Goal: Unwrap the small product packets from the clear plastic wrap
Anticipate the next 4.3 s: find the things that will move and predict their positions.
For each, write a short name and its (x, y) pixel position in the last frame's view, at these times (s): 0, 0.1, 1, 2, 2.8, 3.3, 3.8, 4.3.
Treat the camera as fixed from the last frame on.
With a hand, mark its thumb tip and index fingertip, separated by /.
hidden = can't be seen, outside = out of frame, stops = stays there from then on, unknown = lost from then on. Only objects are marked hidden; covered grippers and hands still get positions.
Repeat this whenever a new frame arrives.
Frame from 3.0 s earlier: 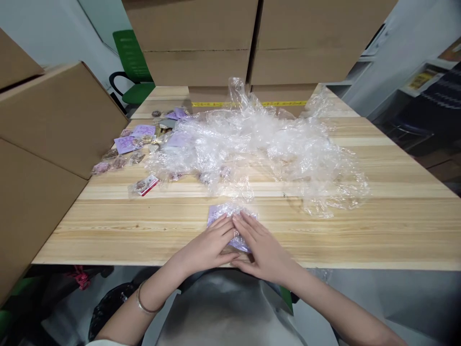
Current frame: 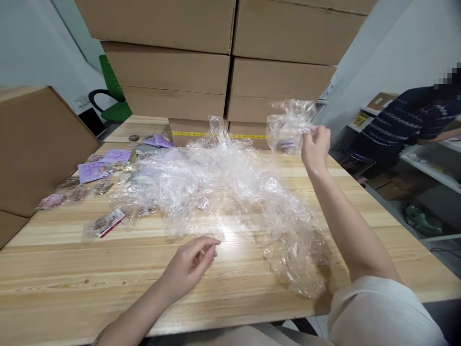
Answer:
clear plastic wrap sheet: (290, 123) (252, 163) (211, 226) (203, 255) (207, 264) (186, 300) (183, 313) (181, 295)
left hand: (213, 251)/(220, 243) (221, 268)/(217, 229) unknown
right hand: (302, 138)/(300, 135) (275, 175)/(267, 163) (234, 179)/(236, 180) (220, 247)/(228, 256) (255, 236)/(259, 240) (247, 256)/(222, 273) (238, 247)/(232, 227) (235, 242)/(231, 233)

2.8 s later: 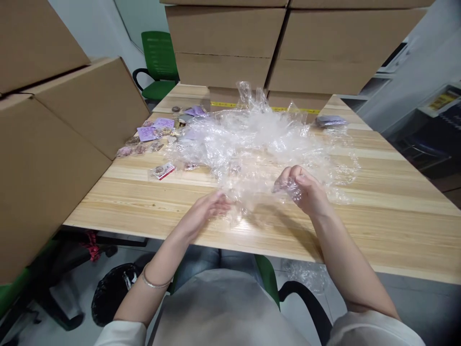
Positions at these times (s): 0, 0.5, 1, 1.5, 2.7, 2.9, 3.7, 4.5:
red and white packet: (164, 171) (164, 171) (164, 171) (164, 171) (253, 223) (249, 219) stops
clear plastic wrap sheet: (251, 190) (232, 213) (228, 224) (225, 216) (233, 224) (241, 229) (239, 218) (242, 212)
left hand: (218, 189)/(229, 196) (217, 207)/(209, 208) (191, 202)/(193, 195) (189, 178)/(192, 182) (247, 227)/(262, 209) (245, 229)/(253, 205) (195, 225)/(197, 232) (208, 225)/(224, 211)
right hand: (294, 175)/(295, 184) (282, 196)/(254, 213) (272, 191)/(265, 181) (268, 191)/(263, 187) (279, 192)/(273, 194) (282, 205)/(293, 187) (283, 231)/(279, 235) (279, 234)/(265, 215)

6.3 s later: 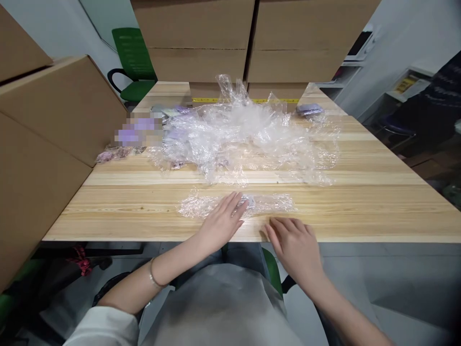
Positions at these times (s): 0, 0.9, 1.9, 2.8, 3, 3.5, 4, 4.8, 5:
red and white packet: (244, 203) (243, 205) (236, 201) (249, 225) (245, 215) (320, 167) (310, 112) stops
clear plastic wrap sheet: (238, 204) (222, 202) (236, 201) (249, 225) (245, 215) (320, 168) (310, 112) stops
clear plastic wrap sheet: hidden hidden hidden hidden hidden hidden hidden (281, 118) (232, 174)
left hand: (238, 219)/(246, 204) (240, 214)/(250, 203) (240, 202)/(241, 198) (256, 239)/(265, 203) (243, 230)/(259, 203) (244, 185)/(245, 177) (242, 180)/(245, 177) (233, 170)/(238, 166) (215, 164)/(217, 155)
right hand: (269, 224)/(272, 220) (254, 204)/(245, 192) (242, 212)/(235, 204) (250, 231)/(251, 203) (249, 231)/(250, 202) (317, 160)/(325, 159) (305, 117)/(317, 105) (273, 148)/(262, 141) (244, 213)/(235, 209)

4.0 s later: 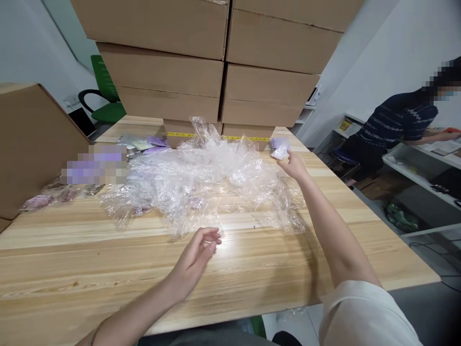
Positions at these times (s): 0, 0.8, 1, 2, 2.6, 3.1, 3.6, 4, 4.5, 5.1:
clear plastic wrap sheet: hidden (252, 174) (202, 234) (199, 305) (232, 252) (228, 256) (241, 293) (238, 290) (227, 284) (216, 255)
small pinkish-brown packet: hidden hidden hidden (23, 226) (55, 203) (94, 208) (200, 246) (231, 265) (228, 261) (228, 261)
left hand: (213, 241)/(219, 233) (202, 233)/(211, 219) (179, 231)/(186, 207) (150, 244)/(166, 242) (96, 198)/(80, 186) (109, 207)/(101, 204) (196, 255)/(213, 230) (234, 312)/(252, 273) (186, 321)/(187, 307) (175, 254)/(171, 263)
right hand: (277, 158)/(286, 147) (247, 205)/(235, 195) (215, 289)/(205, 282) (221, 230)/(214, 237) (248, 205)/(247, 196) (251, 204)/(248, 201) (214, 297)/(216, 252) (255, 284)/(251, 245) (271, 316)/(257, 311) (247, 229)/(250, 232)

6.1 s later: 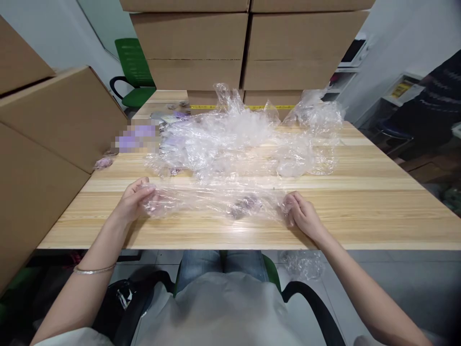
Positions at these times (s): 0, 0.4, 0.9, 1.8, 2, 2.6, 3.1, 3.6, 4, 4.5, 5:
clear plastic wrap sheet: (220, 203) (223, 201) (218, 201) (223, 208) (226, 207) (227, 207) (230, 205) (229, 200) (225, 200) (240, 198) (255, 200)
small pinkish-brown packet: (244, 205) (241, 205) (252, 204) (238, 218) (246, 214) (242, 210) (244, 203) (244, 199) (236, 200) (229, 197) (246, 198)
right hand: (288, 196)/(288, 206) (283, 193)/(286, 206) (282, 187)/(285, 213) (278, 223)/(262, 210) (286, 214)/(274, 210) (284, 207)/(292, 190) (285, 206)/(277, 204) (278, 192)/(283, 194) (224, 225)/(217, 201) (234, 212)/(220, 204) (273, 205)/(270, 203)

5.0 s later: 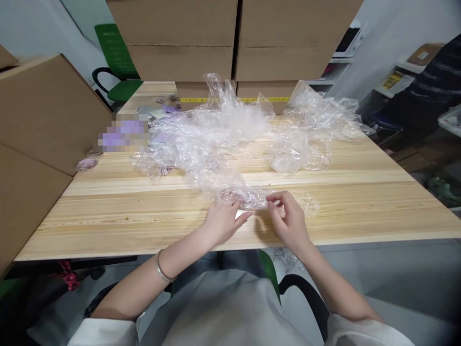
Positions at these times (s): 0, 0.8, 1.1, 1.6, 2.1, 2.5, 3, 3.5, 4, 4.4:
clear plastic wrap sheet: (251, 199) (236, 204) (240, 201) (245, 199) (237, 188) (241, 196) (357, 127) hidden hidden hidden
small pinkish-brown packet: (241, 197) (237, 202) (240, 201) (245, 199) (237, 188) (241, 194) (359, 129) hidden hidden hidden
clear plastic wrap sheet: (326, 112) (326, 112) (326, 112) (326, 112) (326, 112) (326, 112) (326, 112) (326, 112) (319, 112) (289, 120)
left hand: (252, 212)/(244, 199) (245, 216)/(249, 206) (236, 212)/(241, 195) (240, 205)/(250, 192) (242, 194)/(244, 179) (240, 187)/(239, 189) (228, 176)/(229, 183) (228, 177)/(230, 189) (229, 181)/(230, 190) (230, 182)/(231, 189)
right hand: (269, 203)/(265, 202) (242, 204)/(230, 194) (241, 206)/(228, 199) (241, 208)/(246, 187) (245, 181)/(242, 185) (251, 198)/(245, 193) (365, 122)/(363, 129) unknown

